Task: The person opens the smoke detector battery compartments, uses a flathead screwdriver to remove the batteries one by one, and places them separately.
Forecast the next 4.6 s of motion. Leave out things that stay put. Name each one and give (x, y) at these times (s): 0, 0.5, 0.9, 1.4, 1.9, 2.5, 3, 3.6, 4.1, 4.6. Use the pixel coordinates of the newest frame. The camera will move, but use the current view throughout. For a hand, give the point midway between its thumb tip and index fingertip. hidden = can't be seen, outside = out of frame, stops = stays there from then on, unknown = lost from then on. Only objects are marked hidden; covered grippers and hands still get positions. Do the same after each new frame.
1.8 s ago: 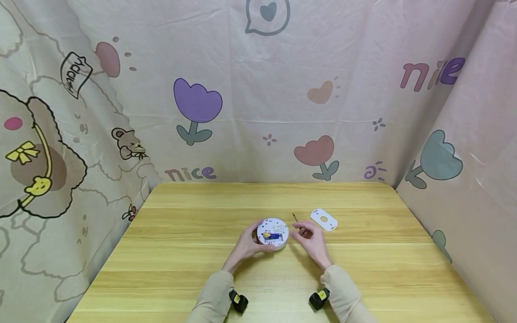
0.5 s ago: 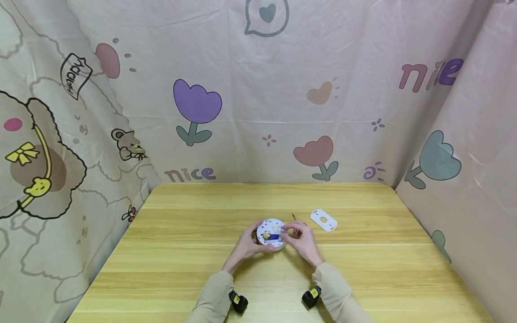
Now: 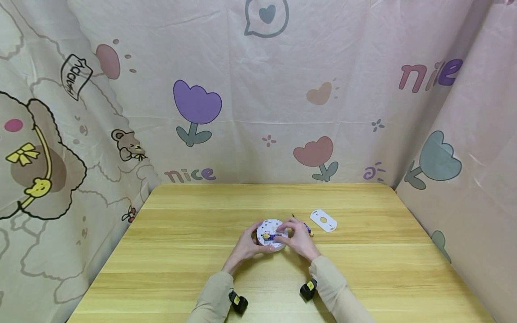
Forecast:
blue and yellow battery: (272, 236) (272, 235) (273, 235) (273, 234) (275, 231) (281, 221) (287, 221) (295, 220) (307, 218) (313, 223)
right hand: (270, 238) (268, 240) (267, 241) (267, 240) (270, 236) (278, 225) (284, 222) (294, 223) (306, 222) (311, 227)

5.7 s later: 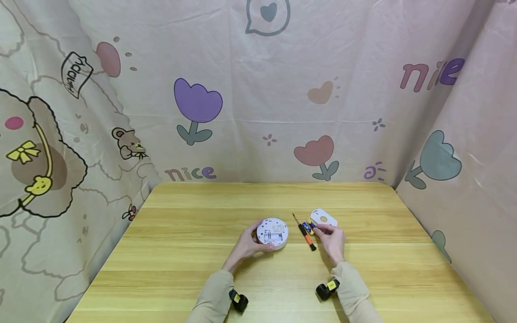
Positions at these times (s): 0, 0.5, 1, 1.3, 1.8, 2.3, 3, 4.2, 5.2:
right hand: (311, 230) (312, 230) (312, 230) (312, 231) (312, 229) (313, 228) (330, 221) (326, 225) (327, 226)

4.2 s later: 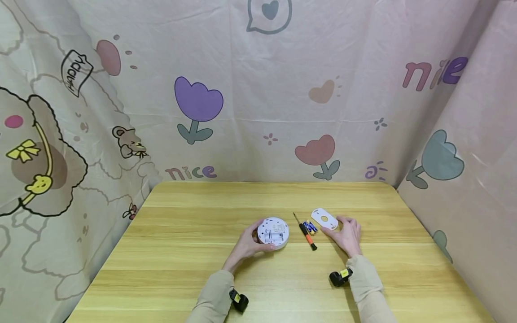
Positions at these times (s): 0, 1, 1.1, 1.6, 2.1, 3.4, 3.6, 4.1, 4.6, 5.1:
left hand: (263, 236) (264, 235) (264, 235) (264, 235) (264, 236) (262, 236) (260, 236) (256, 236) stops

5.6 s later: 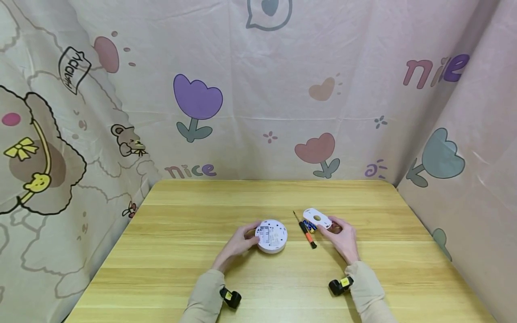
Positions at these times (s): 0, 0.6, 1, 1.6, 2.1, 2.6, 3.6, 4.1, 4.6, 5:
white mounting plate with center hole: (317, 218) (306, 219) (298, 221) (283, 227) (275, 229) (272, 232) stops
right hand: (320, 224) (309, 225) (301, 227) (286, 232) (279, 234) (276, 236) stops

